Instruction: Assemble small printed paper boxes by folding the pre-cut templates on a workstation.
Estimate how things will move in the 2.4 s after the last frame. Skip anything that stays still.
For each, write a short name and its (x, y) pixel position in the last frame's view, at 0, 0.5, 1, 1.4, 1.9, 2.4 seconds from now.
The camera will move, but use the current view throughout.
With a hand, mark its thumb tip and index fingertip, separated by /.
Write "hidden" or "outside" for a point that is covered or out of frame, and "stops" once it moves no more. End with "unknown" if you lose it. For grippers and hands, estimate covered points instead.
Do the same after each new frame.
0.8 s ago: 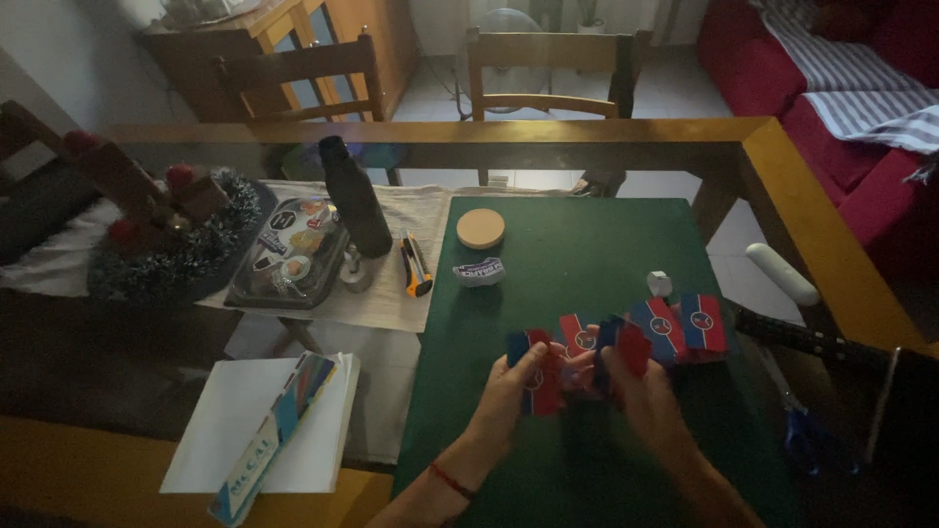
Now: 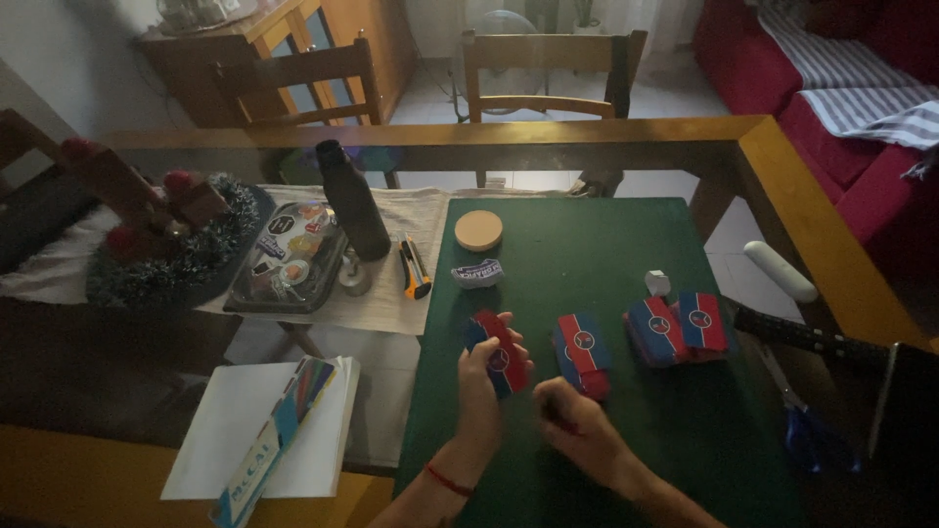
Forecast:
red and blue printed paper templates: (497, 356) (515, 365) (540, 383) (543, 394) (546, 380) (544, 385)
red and blue printed paper templates: (553, 406) (587, 385) (593, 376) (579, 385) (608, 359) (586, 375)
left hand: (499, 340)/(510, 319) (518, 349)/(530, 326) (553, 364)/(562, 361) (557, 365)/(567, 367) (549, 362)/(558, 364) (560, 372)/(569, 364)
right hand: (540, 425)/(532, 405) (596, 358)/(572, 373) (568, 375)/(560, 351) (559, 395)/(551, 357) (595, 355)/(584, 348) (563, 385)/(564, 344)

